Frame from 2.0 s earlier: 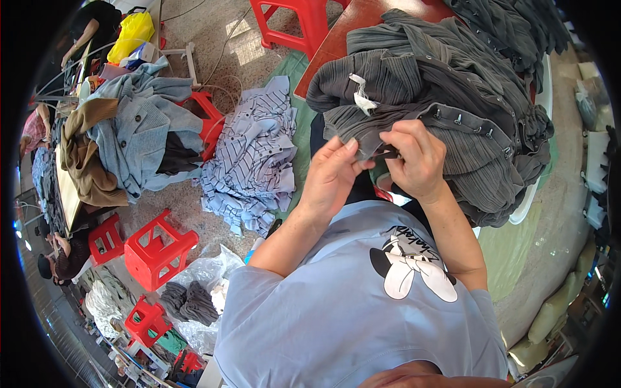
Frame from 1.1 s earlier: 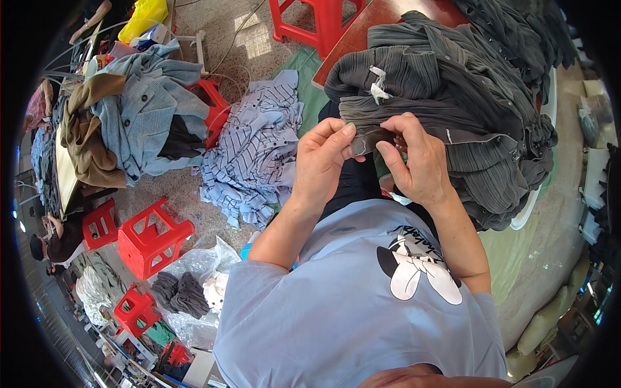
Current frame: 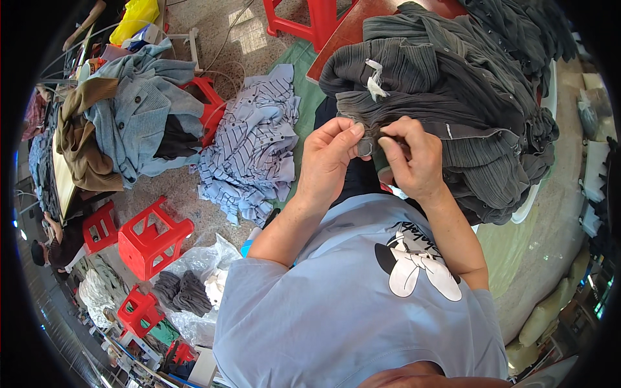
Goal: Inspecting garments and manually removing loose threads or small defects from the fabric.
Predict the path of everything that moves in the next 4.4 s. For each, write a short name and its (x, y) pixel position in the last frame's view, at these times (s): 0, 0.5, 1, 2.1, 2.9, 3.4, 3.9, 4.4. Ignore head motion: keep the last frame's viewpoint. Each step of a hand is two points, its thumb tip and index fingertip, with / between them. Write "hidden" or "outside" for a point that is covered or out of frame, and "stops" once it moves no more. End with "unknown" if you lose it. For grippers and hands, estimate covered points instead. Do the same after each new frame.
small dark thread snips: (396, 142) (411, 135) (407, 144) (440, 135) (410, 144) (404, 146) (401, 156) (419, 151)
left hand: (351, 127)/(361, 130) (362, 130)/(348, 110) (364, 129)/(350, 106) (369, 127)/(373, 121) (381, 137)/(382, 120) (375, 135)/(380, 120) (382, 138)/(383, 121) (381, 133)/(384, 118)
right hand: (383, 140)/(388, 132) (397, 135)/(402, 123) (391, 143)/(398, 127) (421, 132)/(430, 112) (395, 147)/(405, 134) (396, 151)/(406, 135) (401, 152)/(406, 144) (401, 150)/(411, 138)

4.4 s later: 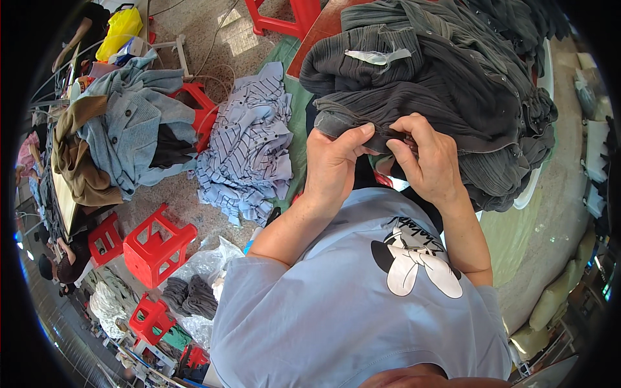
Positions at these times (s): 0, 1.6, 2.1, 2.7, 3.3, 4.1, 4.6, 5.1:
small dark thread snips: (408, 142) (415, 145) (406, 145) (418, 150) (417, 155) (414, 152) (413, 153) (421, 139)
left hand: (366, 126)/(369, 110) (374, 131)/(372, 118) (375, 127)/(377, 119) (380, 126)/(377, 117) (385, 131)/(383, 119) (388, 139)/(384, 129) (388, 141)/(385, 131) (354, 122)/(362, 109)
right hand: (389, 142)/(399, 129) (401, 149)/(407, 138) (395, 149)/(408, 137) (397, 154)/(408, 135) (402, 157)/(417, 140) (401, 153)/(411, 143) (401, 154)/(409, 145) (420, 145)/(418, 134)

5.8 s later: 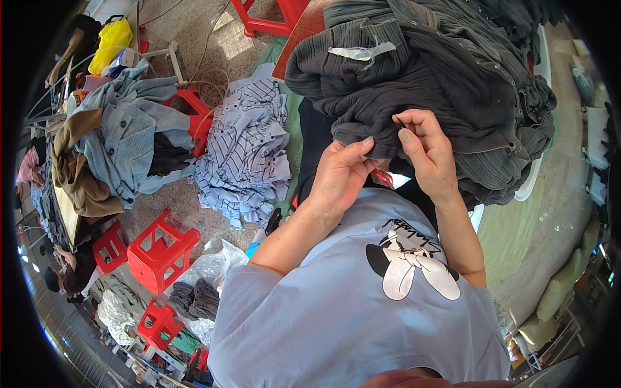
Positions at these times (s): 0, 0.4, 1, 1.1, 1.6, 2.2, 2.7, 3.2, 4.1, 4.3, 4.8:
small dark thread snips: (404, 127) (408, 151) (394, 152) (393, 152) (408, 154) (428, 142) (419, 151) (421, 157) (425, 156) (410, 163) (417, 160)
left hand: (367, 139)/(373, 125) (357, 139)/(364, 125) (362, 141)/(364, 127) (361, 141)/(364, 127) (362, 142)/(365, 130) (379, 153)/(384, 135) (378, 133)/(385, 141) (383, 148)/(391, 155) (385, 146)/(392, 146) stops
right hand: (401, 133)/(398, 121) (395, 153)/(401, 136) (382, 156)/(390, 141) (382, 156)/(388, 142) (392, 153)/(394, 144) (414, 141)/(416, 128) (405, 152)/(410, 137) (409, 160)/(415, 144) (409, 155)/(417, 144) (409, 162)/(411, 145) (413, 161)/(417, 147)

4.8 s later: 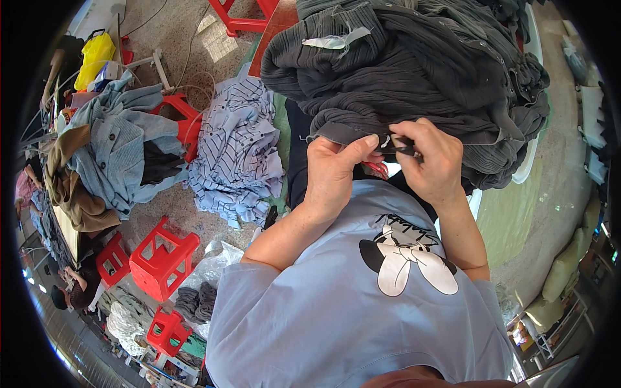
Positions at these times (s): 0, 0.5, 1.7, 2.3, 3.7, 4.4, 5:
small dark thread snips: (405, 147) (407, 147) hidden hidden (400, 150) (428, 127) (433, 118)
left hand: (372, 139)/(373, 134) (363, 132)/(372, 129) (352, 124)/(372, 129) (357, 125)/(373, 125) (379, 142)/(376, 134) (360, 123)/(373, 115) (381, 140)/(382, 132)
right hand: (401, 148)/(403, 134) (389, 153)/(396, 128) (389, 141)/(393, 123) (413, 131)/(412, 117) (400, 156)/(403, 145) (431, 131)/(425, 123) (440, 122)/(429, 116)

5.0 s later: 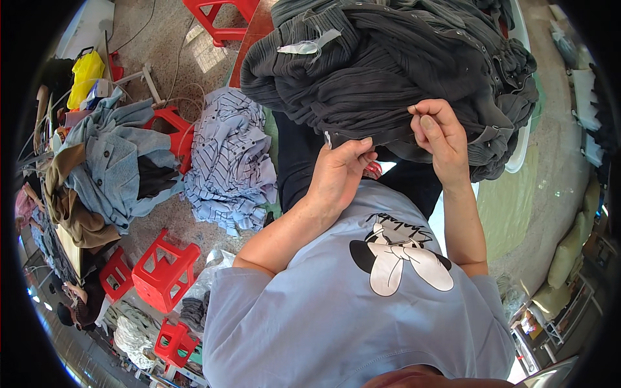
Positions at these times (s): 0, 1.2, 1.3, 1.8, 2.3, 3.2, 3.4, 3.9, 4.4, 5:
small dark thread snips: (415, 113) (408, 139) (397, 141) (394, 143) (393, 144) (400, 145) (396, 132) (394, 141) (391, 143) (393, 136)
right hand: (423, 117)/(411, 111) (392, 140)/(400, 123) (384, 149)/(393, 135) (382, 150)/(389, 137) (382, 153)/(387, 139) (388, 148)/(388, 146) (398, 137)/(393, 135) (385, 148)/(384, 139) (380, 150)/(382, 140) (389, 148)/(387, 134)

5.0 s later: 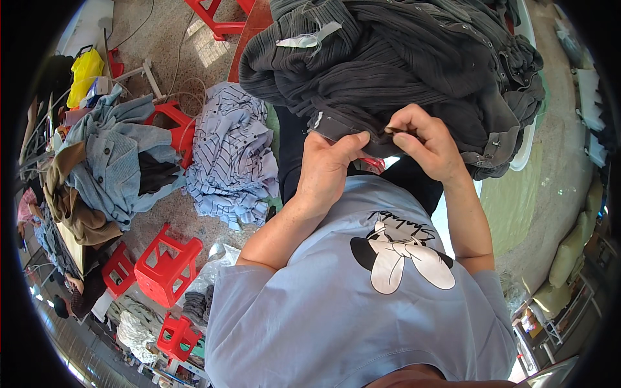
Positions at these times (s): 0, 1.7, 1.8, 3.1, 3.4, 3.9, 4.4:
dark grey pleated shirt: (374, 74) (386, 75) stops
small dark thread snips: (396, 132) (431, 127) (430, 127) (434, 137) (437, 136) (429, 142) (420, 154)
left hand: (362, 134)/(367, 119) (387, 130)/(386, 114) (388, 131)/(387, 117) (378, 114)/(380, 102) (389, 121)/(389, 107) (394, 130)/(394, 119) (394, 131)/(392, 122)
right hand: (392, 144)/(390, 130) (414, 129)/(418, 130) (413, 129)/(417, 130) (411, 136)/(417, 119) (416, 136)/(417, 138) (415, 146)/(427, 126) (410, 155)/(415, 141)

